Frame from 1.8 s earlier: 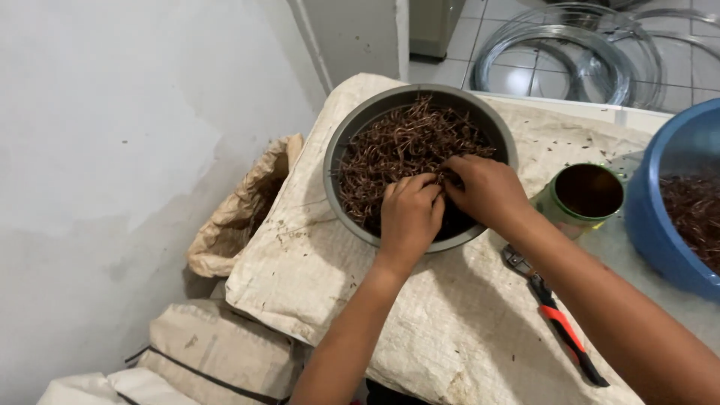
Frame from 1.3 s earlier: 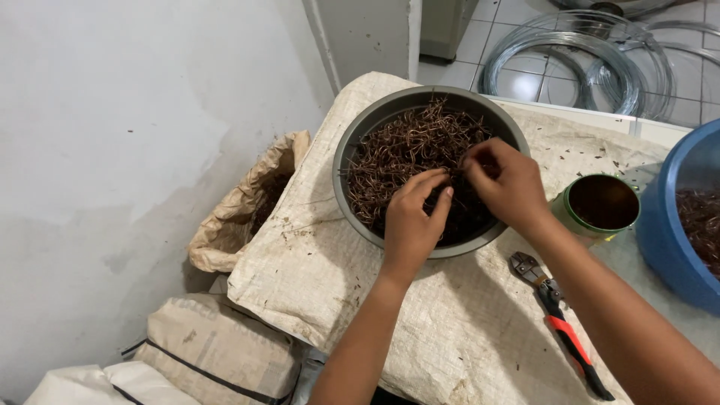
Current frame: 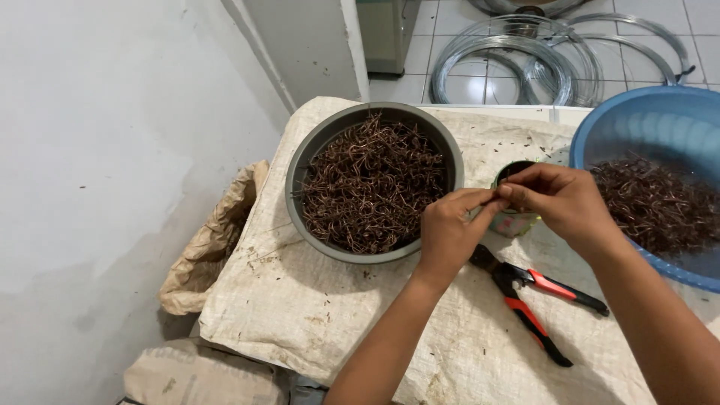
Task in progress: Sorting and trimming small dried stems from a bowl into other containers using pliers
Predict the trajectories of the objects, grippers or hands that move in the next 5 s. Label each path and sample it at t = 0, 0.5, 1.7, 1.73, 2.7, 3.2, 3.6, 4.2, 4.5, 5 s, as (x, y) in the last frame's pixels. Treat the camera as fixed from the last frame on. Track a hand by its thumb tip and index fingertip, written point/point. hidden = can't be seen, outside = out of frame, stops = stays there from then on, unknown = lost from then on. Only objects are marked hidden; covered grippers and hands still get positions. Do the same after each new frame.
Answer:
black and orange cutting pliers: (521, 287) (521, 287) (519, 291) (521, 291) (541, 259) (536, 264) (522, 270) (504, 261) (497, 253) (525, 273)
small dried brown stem: (497, 190) (504, 189) (507, 187) (507, 186) (517, 200) (523, 197) (524, 200) (511, 191) (505, 183) (490, 185)
left hand: (497, 205)/(497, 190) (505, 200)/(504, 188) (503, 191)/(501, 199) (503, 190)/(501, 198) (514, 205)/(514, 209) (517, 206)/(519, 204) (519, 209)/(518, 210) (506, 197)/(506, 200) (503, 189)/(502, 192) (488, 187)/(487, 187)
right hand: (505, 194)/(504, 186) (512, 189)/(508, 183) (527, 339)/(550, 281) (529, 336)/(551, 282) (534, 290)/(553, 245) (530, 296)/(529, 257) (511, 303)/(506, 281) (493, 296)/(491, 278) (482, 288)/(486, 272) (520, 287)/(491, 256)

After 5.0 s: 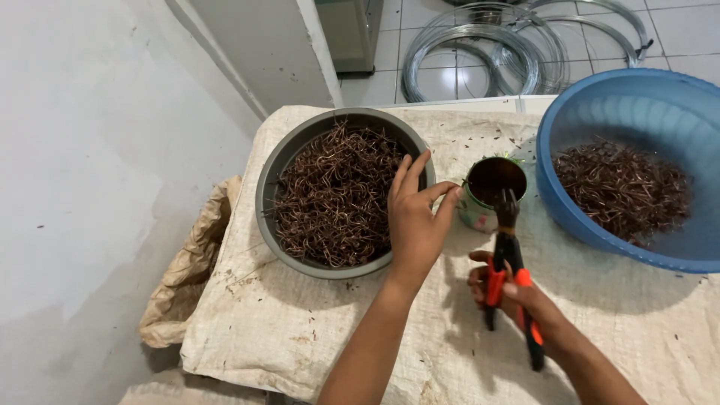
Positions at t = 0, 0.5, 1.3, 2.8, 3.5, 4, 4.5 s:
black and orange cutting pliers: (509, 268) (511, 282) (504, 281) stops
small dried brown stem: (462, 187) (469, 185) (571, 186) hidden hidden hidden hidden
left hand: (460, 190)/(460, 188) (462, 191)/(461, 187) (564, 183)/(553, 189) (403, 207)/(397, 205) (355, 219)/(353, 214) stops
right hand: (502, 288)/(472, 255) (499, 305)/(514, 257) (601, 196)/(610, 173) (445, 196)/(445, 183) (387, 216)/(388, 201) (372, 206)/(381, 196) (389, 173)/(391, 165)

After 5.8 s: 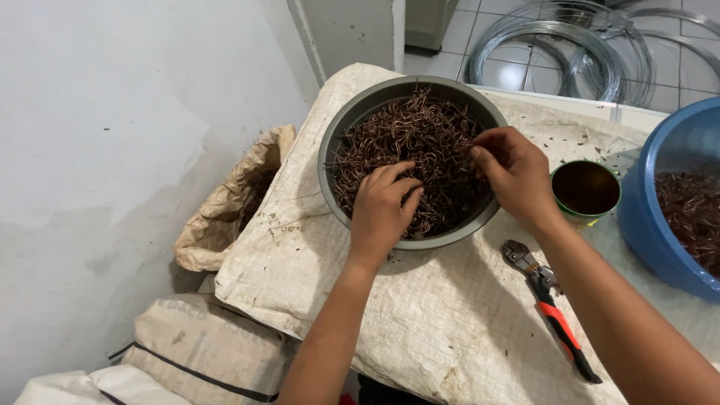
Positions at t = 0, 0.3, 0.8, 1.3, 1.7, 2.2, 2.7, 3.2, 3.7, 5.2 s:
black and orange cutting pliers: (546, 288) (546, 288) (546, 288) (546, 288) (546, 288) (558, 297) (611, 302) (587, 271) (571, 271) (550, 258)
thin forked dried stem: (470, 146) (476, 161) (483, 158) (526, 171) (537, 169) (553, 171) (566, 175) (579, 192) (577, 197) (576, 187)
left hand: (421, 188)/(420, 183) (425, 187)/(423, 184) (478, 179)/(476, 177) (529, 177)/(522, 167) (534, 176)/(532, 168) (545, 181)/(542, 180) (567, 186)/(563, 184) (577, 203)/(573, 204) (573, 205)/(573, 202) (574, 192)/(566, 198)
right hand: (473, 153)/(477, 137) (477, 168)/(490, 142) (513, 168)/(520, 150) (528, 189)/(521, 185) (531, 246)/(527, 224) (546, 332)/(589, 284) (610, 332)/(580, 291) (572, 293)/(583, 250) (560, 292)/(559, 257) (536, 285)/(535, 273)

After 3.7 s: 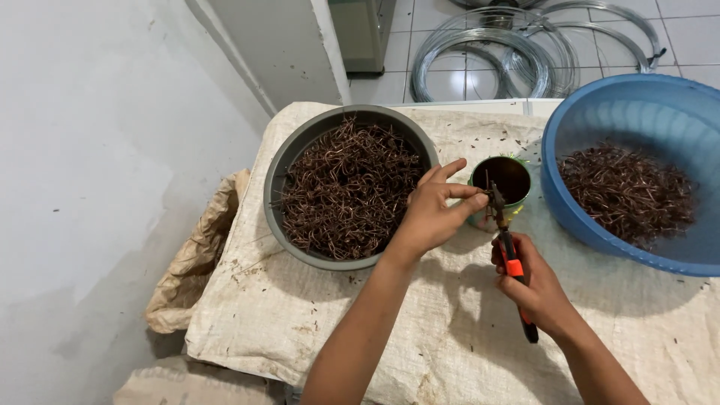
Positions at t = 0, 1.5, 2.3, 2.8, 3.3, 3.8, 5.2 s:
black and orange cutting pliers: (511, 256) (488, 249) (511, 275) (520, 282) stops
thin forked dried stem: (488, 191) (488, 181) (475, 168) (523, 181) (659, 178) hidden hidden
left hand: (485, 199)/(487, 195) (486, 187)/(484, 192) (472, 176)/(471, 176) (526, 190)/(522, 189) (653, 172)/(638, 184) (664, 172)/(675, 118) (407, 216)/(403, 210)
right hand: (499, 279)/(495, 246) (472, 277)/(471, 266) (498, 296)/(515, 249) (543, 268)/(540, 255) (677, 200)/(678, 184) (706, 170)/outside (449, 210)/(449, 203)

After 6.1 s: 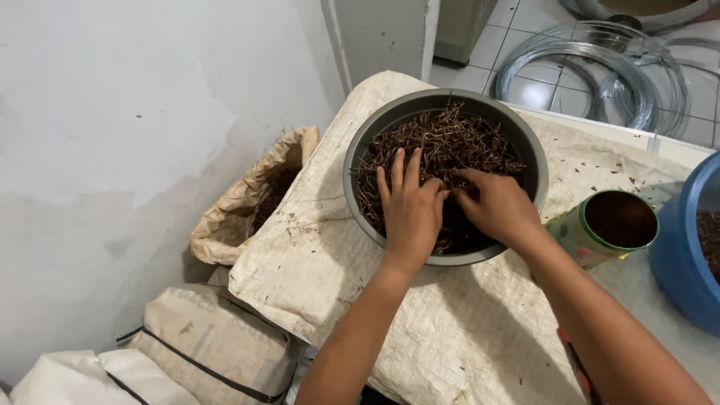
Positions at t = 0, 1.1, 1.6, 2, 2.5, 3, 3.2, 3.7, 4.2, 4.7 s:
black and orange cutting pliers: (565, 335) (565, 335) (565, 335) (565, 335) (565, 335) (565, 335) (565, 335) (565, 335) (594, 327) (620, 315)
curled dried stem: hidden hidden hidden hidden (478, 172) (488, 177) (492, 182) (494, 179) (554, 202) (587, 218)
left hand: (446, 191)/(441, 185) (453, 179)/(447, 171) (473, 179)/(468, 177) (472, 177)/(472, 174) (477, 179)/(473, 174) (488, 184)/(486, 176) (492, 181)/(488, 173) (496, 179)/(493, 178) (554, 197)/(550, 190) (584, 223)/(581, 218)
right hand: (460, 191)/(456, 173) (477, 182)/(479, 156) (494, 172)/(508, 134) (495, 163)/(495, 151) (487, 167)/(483, 161) (499, 164)/(490, 164) (510, 162)/(510, 146) (577, 320)/(576, 296) (584, 370)/(621, 327) (603, 347)/(614, 297)

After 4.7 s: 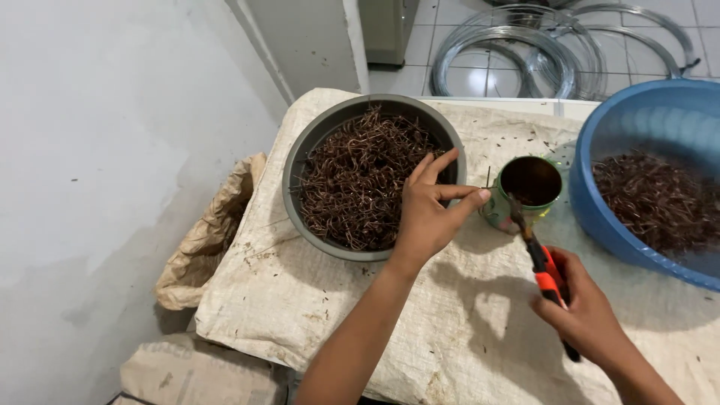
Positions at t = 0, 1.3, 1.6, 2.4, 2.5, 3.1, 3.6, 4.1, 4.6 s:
black and orange cutting pliers: (543, 268) (536, 261) (530, 259) (513, 245) (513, 248) (526, 285) (528, 293) stops
curled dried stem: (487, 188) (525, 191) (526, 187) (524, 175) (526, 176) (511, 169) (574, 201) hidden hidden
left hand: (485, 192)/(484, 188) (523, 195)/(519, 192) (520, 191)/(517, 185) (524, 177)/(516, 177) (523, 177)/(516, 179) (511, 178)/(511, 173) (565, 201)/(563, 202) (711, 178)/(689, 190) (669, 187)/(651, 178)
right hand: (536, 300)/(540, 253) (523, 288)/(514, 270) (510, 287)/(523, 283) (491, 276)/(493, 259) (493, 275)/(488, 259) (511, 308)/(528, 260) (585, 251)/(598, 237) (699, 218)/(706, 204) outside

